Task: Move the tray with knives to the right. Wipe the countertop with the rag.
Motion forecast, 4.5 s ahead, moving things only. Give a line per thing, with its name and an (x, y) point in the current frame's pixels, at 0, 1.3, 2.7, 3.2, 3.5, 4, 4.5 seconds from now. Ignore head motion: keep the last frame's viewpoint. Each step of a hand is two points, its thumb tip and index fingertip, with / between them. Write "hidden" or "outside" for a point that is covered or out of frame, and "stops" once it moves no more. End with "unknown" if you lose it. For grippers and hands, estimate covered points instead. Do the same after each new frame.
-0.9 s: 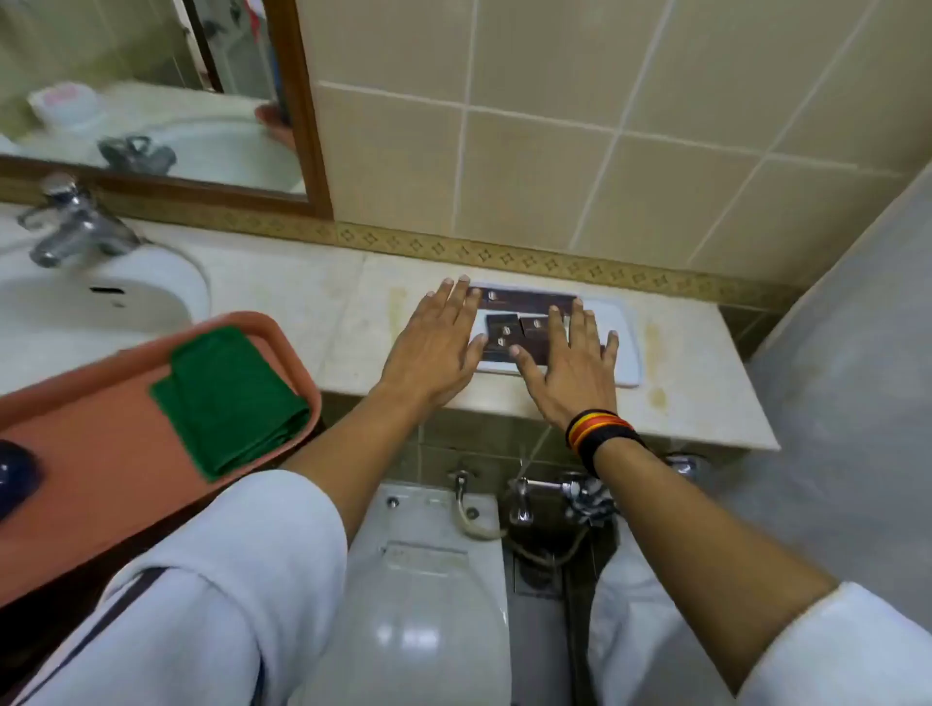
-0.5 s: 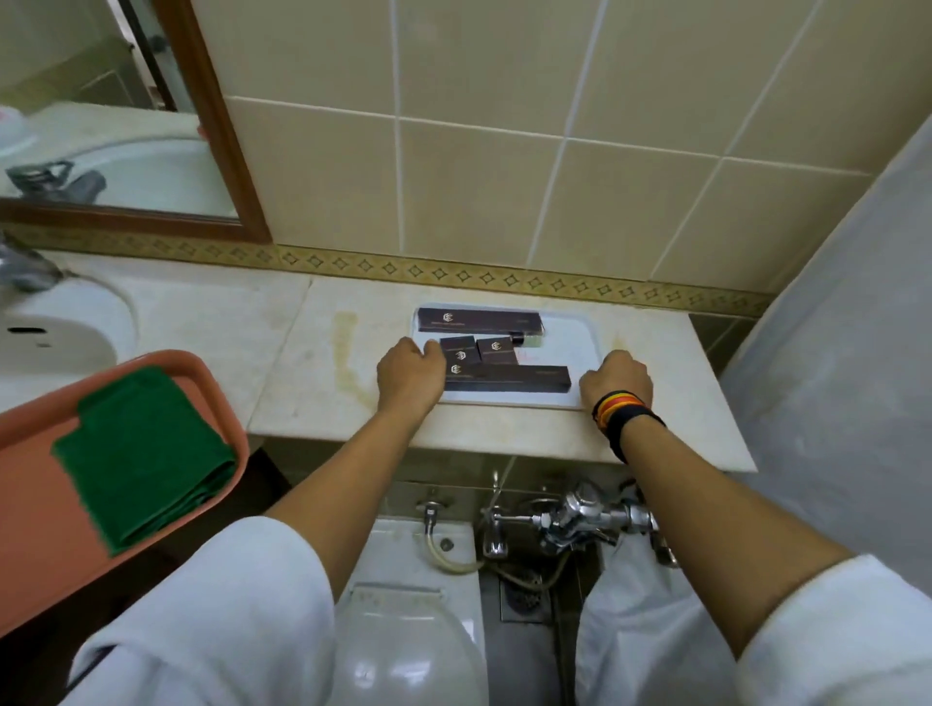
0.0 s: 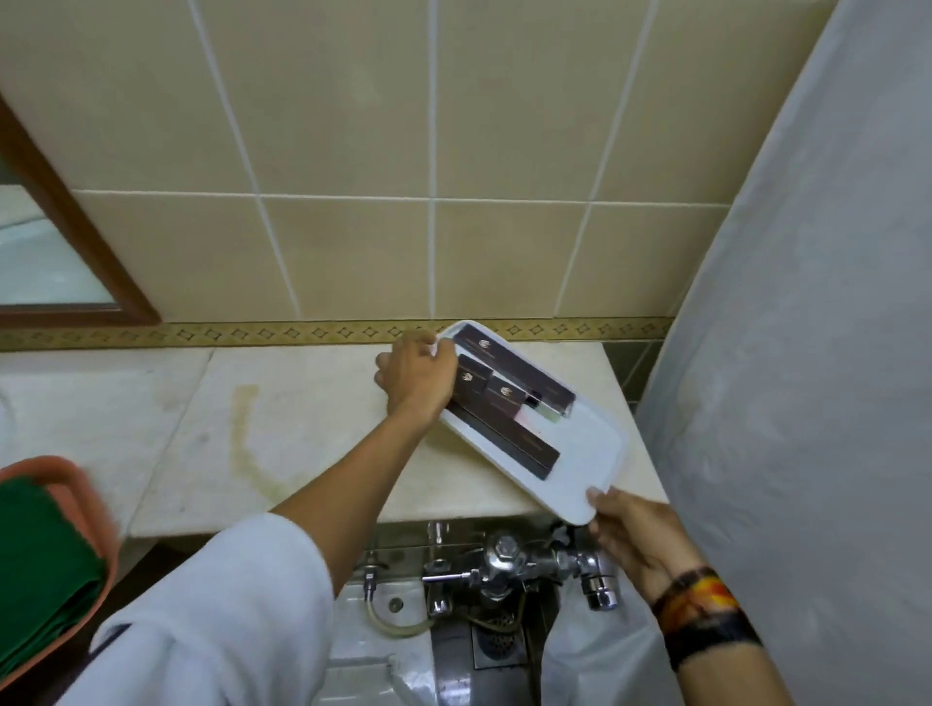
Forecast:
white tray with dark boxes: (526, 421) (614, 421) stops
green rag: (35, 571) (35, 571) (441, 467) (514, 418) (477, 442) (429, 421) (399, 444)
left hand: (438, 343)/(436, 341) (291, 397)/(281, 349) (396, 435)/(400, 406) (396, 454)/(400, 417) (393, 457)/(399, 417) (386, 433)/(385, 401) (424, 410)/(399, 379)
right hand: (585, 502)/(582, 497) (335, 470)/(371, 414) (404, 466)/(422, 421) (489, 398)/(510, 371) (450, 433)/(462, 402) (399, 403)/(411, 377) (477, 398)/(477, 385)

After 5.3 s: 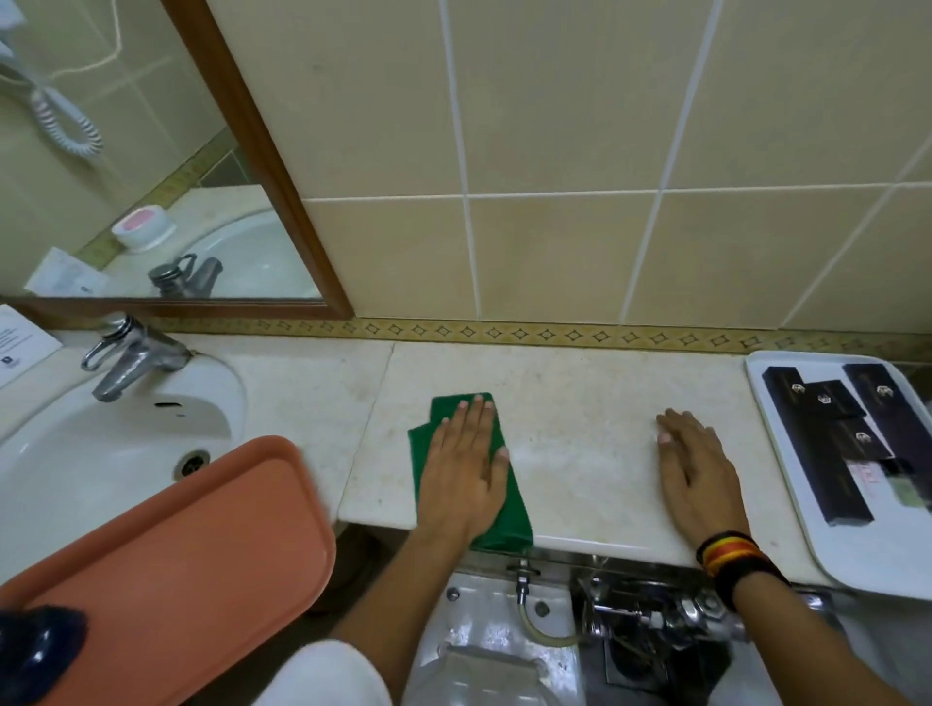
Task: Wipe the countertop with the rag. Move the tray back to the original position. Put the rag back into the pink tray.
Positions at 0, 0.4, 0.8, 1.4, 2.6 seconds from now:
white tray with dark boxes: (862, 466) (862, 466) (913, 484) (603, 424) (521, 454)
green rag: (467, 470) (396, 432) (404, 433) (404, 433) (218, 526)
left hand: (498, 445)/(480, 402) (442, 387)/(420, 364) (762, 363)/(729, 363) (490, 388)/(472, 410) (233, 461)/(226, 441)
right hand: (666, 437)/(659, 420) (907, 581)/(902, 617) (925, 596)/outside (730, 461)/(714, 440) (263, 534)/(278, 503)

